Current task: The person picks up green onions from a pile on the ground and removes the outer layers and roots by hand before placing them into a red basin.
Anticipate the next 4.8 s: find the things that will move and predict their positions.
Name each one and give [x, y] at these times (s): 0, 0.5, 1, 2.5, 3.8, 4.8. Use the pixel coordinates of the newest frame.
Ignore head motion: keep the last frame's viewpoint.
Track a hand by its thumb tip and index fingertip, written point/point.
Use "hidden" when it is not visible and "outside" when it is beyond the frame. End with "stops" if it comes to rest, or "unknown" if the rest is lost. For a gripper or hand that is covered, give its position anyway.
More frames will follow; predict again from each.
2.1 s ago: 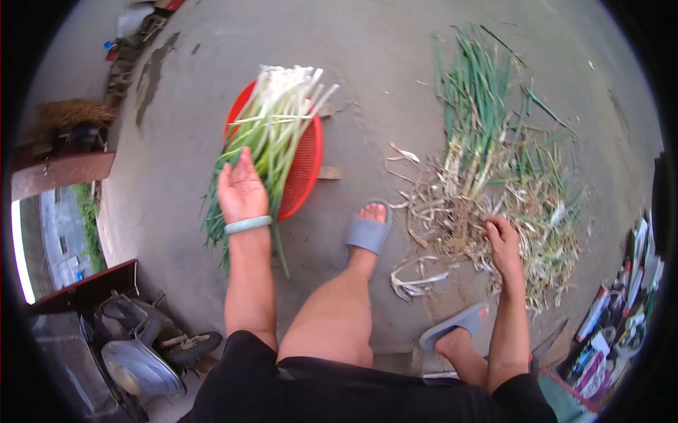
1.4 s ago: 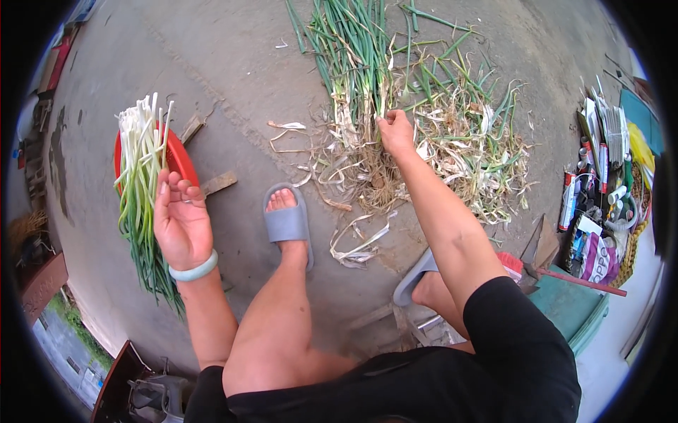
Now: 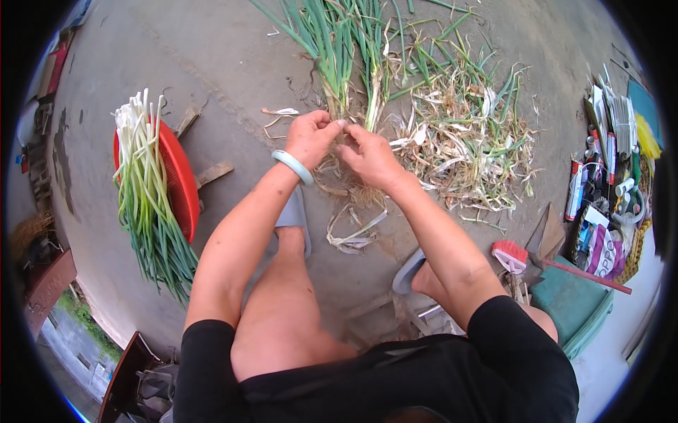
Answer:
green onion: [338, 104] [330, 103] [292, 89] [314, 117] [276, 98] [485, 123]
left hand: [343, 122]/[335, 129] [337, 118]/[340, 123] [299, 94]/[307, 98] [327, 121]/[328, 128] [287, 111]/[297, 106] [613, 99]/[553, 59]
right hand: [342, 144]/[348, 132] [344, 159]/[345, 152] [376, 166]/[386, 146] [349, 145]/[347, 148] [406, 116]/[405, 117] [558, 153]/[554, 146]

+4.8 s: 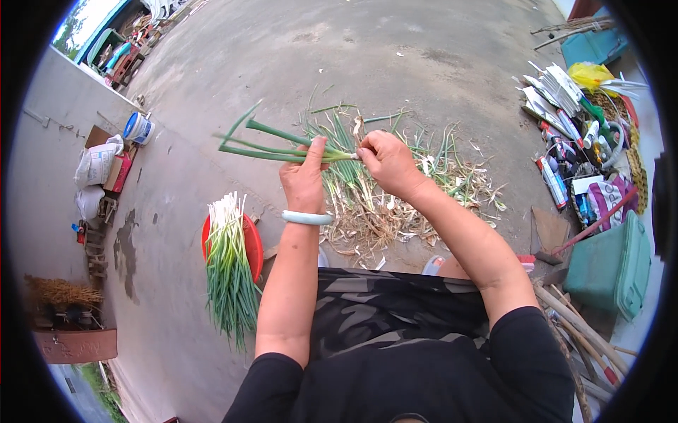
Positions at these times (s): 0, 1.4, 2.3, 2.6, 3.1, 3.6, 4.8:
green onion: [321, 155] [331, 151] stops
left hand: [319, 140]/[323, 140] [314, 139]/[322, 134] [334, 140]/[339, 142] [336, 142]/[343, 146] [329, 148]/[339, 147] [335, 151]/[338, 145] [326, 144]/[333, 145]
right hand: [362, 151]/[366, 150] [401, 166]/[390, 173] [385, 166]/[386, 171] [377, 166]/[382, 170] [375, 164]/[377, 170] [371, 164]/[372, 168] [389, 137]/[386, 146]

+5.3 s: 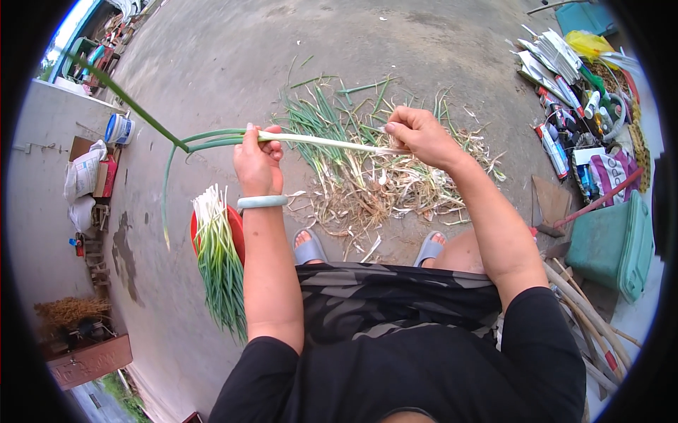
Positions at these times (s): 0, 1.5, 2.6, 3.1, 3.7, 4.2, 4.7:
green onion: [265, 136] [264, 134] [257, 131] [308, 127] [277, 127] [254, 123] [237, 129]
left hand: [252, 126]/[260, 128] [246, 127]/[253, 129] [263, 121]/[275, 127] [306, 135]/[302, 134] [268, 129]/[265, 116] [259, 128]/[249, 114] [241, 131]/[229, 120]
right hand: [388, 125]/[391, 132] [404, 137]/[398, 136] [457, 120]/[458, 112] [379, 132]/[365, 119] [412, 154]/[416, 155] [421, 136]/[423, 141] [417, 123]/[418, 131]

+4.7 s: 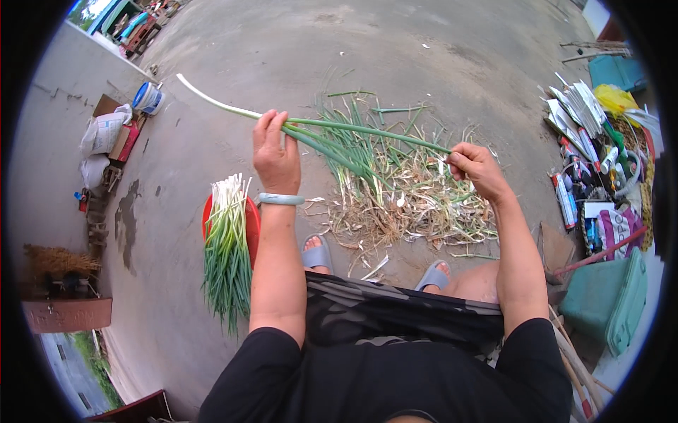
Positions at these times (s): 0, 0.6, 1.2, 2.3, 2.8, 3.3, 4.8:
green onion: [286, 123] [294, 137] [163, 250] hidden hidden hidden hidden
green onion: hidden hidden hidden hidden [366, 180] [366, 177] [329, 193]
left hand: [289, 125]/[281, 112] [289, 135]/[285, 131] [154, 253]/[156, 252] [280, 234]/[282, 229] [323, 225]/[325, 223] [323, 224]/[325, 222] [332, 200]/[334, 204]
right hand: [452, 156]/[451, 163] [456, 174]/[457, 156] [452, 183]/[449, 169] [440, 189]/[444, 190] [427, 208]/[424, 205] [373, 191]/[379, 181] [345, 220]/[347, 218]

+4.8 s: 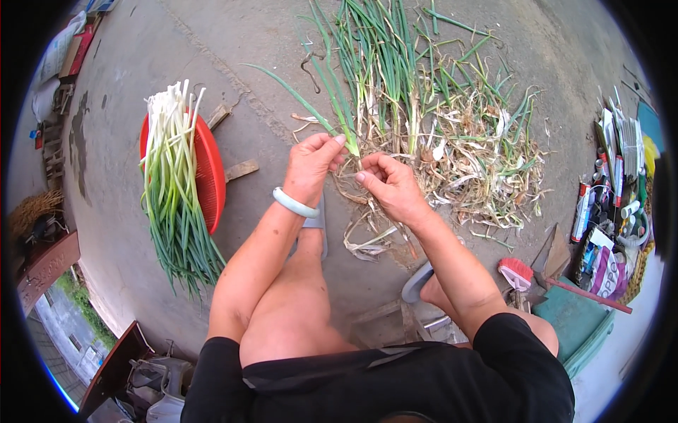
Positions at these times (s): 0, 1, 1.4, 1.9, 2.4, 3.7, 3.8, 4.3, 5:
green onion: [352, 146] [384, 137] [362, 140] [339, 127] [280, 100] [360, 136] [356, 137] [352, 141] [314, 119]
left hand: [340, 138]/[342, 144] [375, 168]/[380, 179] [363, 142]/[364, 143] [347, 131]/[351, 134] [288, 99]/[296, 97] [360, 153]/[366, 141] [361, 147]/[364, 140] [354, 145]/[358, 142] [305, 112]/[309, 112]
right hand: [358, 178]/[361, 172] [379, 153]/[381, 148] [374, 170]/[381, 158] [382, 172]/[383, 170] [509, 204]/[507, 198] [375, 184]/[371, 190] [373, 182]/[370, 190] [381, 170]/[378, 181] [444, 189]/[444, 195]

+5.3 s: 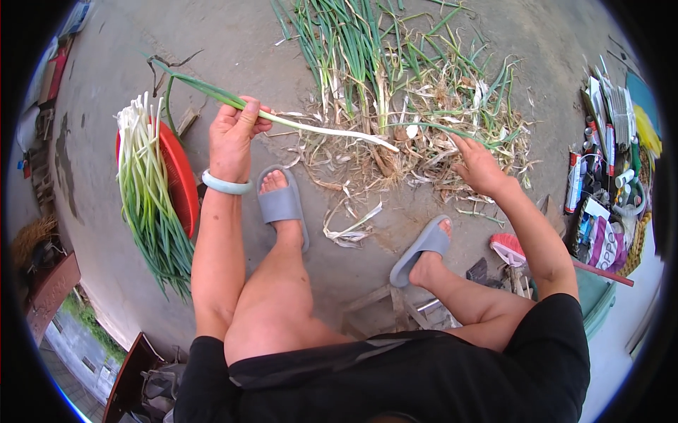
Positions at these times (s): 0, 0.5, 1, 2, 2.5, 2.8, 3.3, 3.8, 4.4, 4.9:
green onion: [254, 111] [263, 113] [265, 115] [346, 151] [353, 153] [353, 155] [359, 155] [356, 162] [352, 154] [352, 150]
left hand: [253, 102]/[258, 101] [267, 105]/[271, 107] [264, 105]/[267, 112] [366, 163]/[357, 157] [366, 199]/[358, 193] [364, 198]/[355, 193] [361, 205]/[352, 198] [361, 203]/[351, 197] [358, 204]/[354, 199] [355, 208]/[354, 204]
right hand: [452, 158]/[452, 146] [393, 161]/[390, 139] [396, 157]/[398, 153] [418, 124]/[410, 119] [331, 71]/[320, 78] [343, 46]/[338, 60] [380, 12]/[377, 19] outside [386, 81]/[373, 94] [351, 21]/[339, 27]

